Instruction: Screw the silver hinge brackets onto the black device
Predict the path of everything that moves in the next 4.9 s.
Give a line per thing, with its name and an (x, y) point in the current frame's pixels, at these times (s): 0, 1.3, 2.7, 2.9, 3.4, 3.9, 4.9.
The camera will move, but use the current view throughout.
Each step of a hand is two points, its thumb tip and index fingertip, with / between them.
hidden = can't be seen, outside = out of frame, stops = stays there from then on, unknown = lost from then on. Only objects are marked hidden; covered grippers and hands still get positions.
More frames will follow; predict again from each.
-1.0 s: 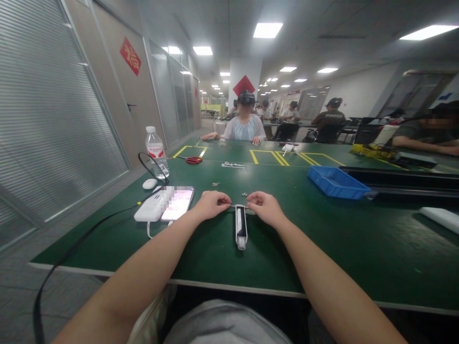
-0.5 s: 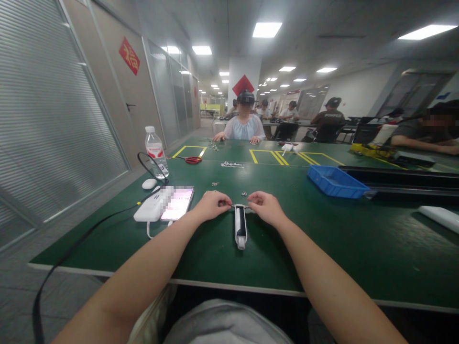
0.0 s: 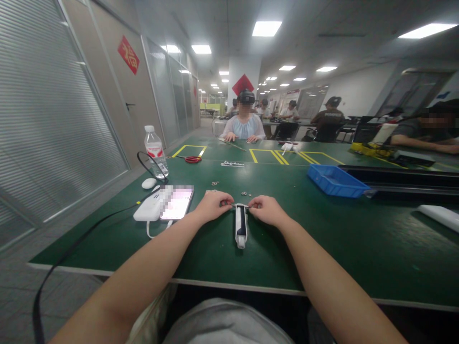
right hand: (252, 210)/(249, 210) (248, 208)/(245, 210) (260, 205)/(253, 198) (254, 204)/(248, 197) (251, 206)/(249, 197) (250, 207)/(248, 198) (245, 208)/(245, 199)

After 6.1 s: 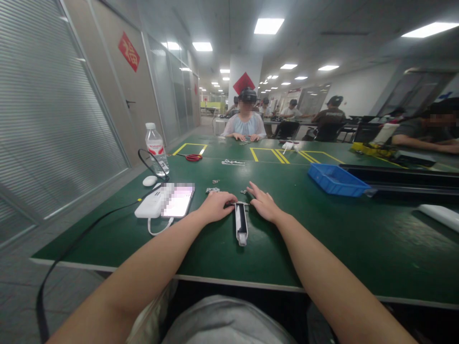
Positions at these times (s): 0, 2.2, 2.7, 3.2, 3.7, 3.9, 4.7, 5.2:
right hand: (253, 201)/(248, 183) (259, 206)/(257, 204) (259, 207)/(258, 205) (259, 206)/(258, 205) (258, 207)/(258, 207) (259, 206)/(259, 206) (240, 199)/(241, 201) (255, 204)/(249, 200)

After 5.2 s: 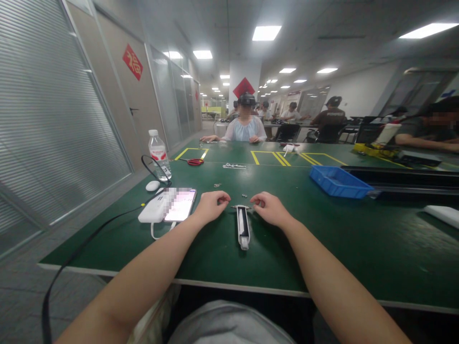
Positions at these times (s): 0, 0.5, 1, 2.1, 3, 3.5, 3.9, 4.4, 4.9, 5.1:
left hand: (226, 203)/(230, 202) (225, 208)/(229, 208) (228, 208)/(231, 208) (230, 208)/(232, 207) (231, 209)/(233, 207) stops
right hand: (257, 207)/(251, 204) (252, 210)/(248, 210) (250, 209)/(248, 211) (250, 208)/(248, 212) (250, 208)/(248, 211) (249, 209)/(249, 212) (250, 208)/(248, 211) (250, 209)/(248, 212) (252, 207)/(248, 189) (250, 209)/(246, 188)

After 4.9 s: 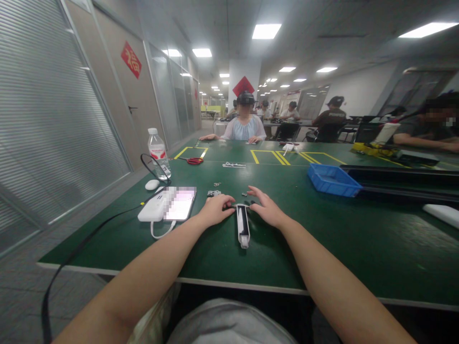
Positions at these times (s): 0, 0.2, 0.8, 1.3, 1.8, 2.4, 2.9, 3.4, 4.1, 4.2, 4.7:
silver hinge bracket: hidden hidden (218, 196) (218, 197) (221, 200) (223, 204) (227, 210) (228, 211) (226, 206) stops
left hand: (233, 210)/(234, 204) (233, 211)/(235, 203) (213, 202)/(218, 185) (218, 201)/(220, 186) (217, 201)/(221, 191) (217, 201)/(221, 200) (225, 205)/(229, 205) (228, 205)/(229, 204) (231, 208)/(233, 205) stops
right hand: (252, 206)/(247, 187) (250, 207)/(246, 187) (249, 206)/(246, 189) (246, 205)/(246, 191) (246, 205)/(245, 193) (250, 207)/(249, 209) stops

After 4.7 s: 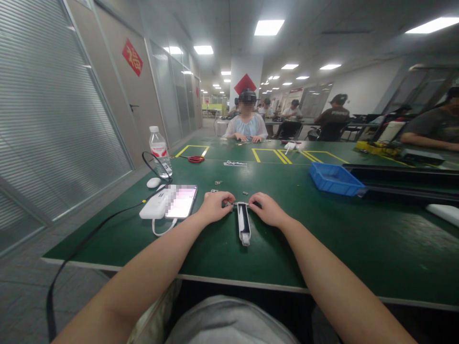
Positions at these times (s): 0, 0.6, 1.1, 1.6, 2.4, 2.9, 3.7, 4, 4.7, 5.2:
silver hinge bracket: (214, 191) (214, 191) (214, 191) (214, 191) (214, 191) (214, 191) (218, 193) (217, 193) (225, 194) (241, 201)
left hand: (231, 206)/(234, 203) (233, 207)/(236, 204) (231, 205)/(235, 202) (231, 204)/(236, 203) (231, 206)/(236, 203) (231, 206)/(236, 203) (215, 198)/(220, 186) (214, 198)/(218, 187) (218, 196)/(226, 187) (233, 202)/(243, 195)
right hand: (250, 204)/(249, 207) (250, 205)/(249, 207) (250, 204)/(249, 207) (250, 206)/(249, 209) (249, 206)/(249, 208) (249, 205)/(249, 208) (249, 205)/(247, 202) (249, 204)/(247, 202) (249, 203)/(247, 202) (248, 199)/(244, 191)

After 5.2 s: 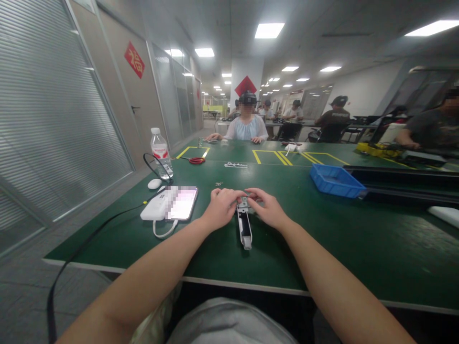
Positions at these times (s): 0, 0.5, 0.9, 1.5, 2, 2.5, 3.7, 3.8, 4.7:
silver hinge bracket: (242, 203) (244, 202) (253, 197) (255, 206) stops
left hand: (234, 204)/(244, 196) (235, 207)/(246, 199) (232, 206)/(235, 201) (233, 207)/(232, 208) stops
right hand: (249, 200)/(245, 193) (246, 203)/(244, 197) (256, 196)/(254, 193) (260, 204)/(256, 201) (261, 206)/(255, 203) (259, 206)/(255, 204) (254, 206)/(252, 204) stops

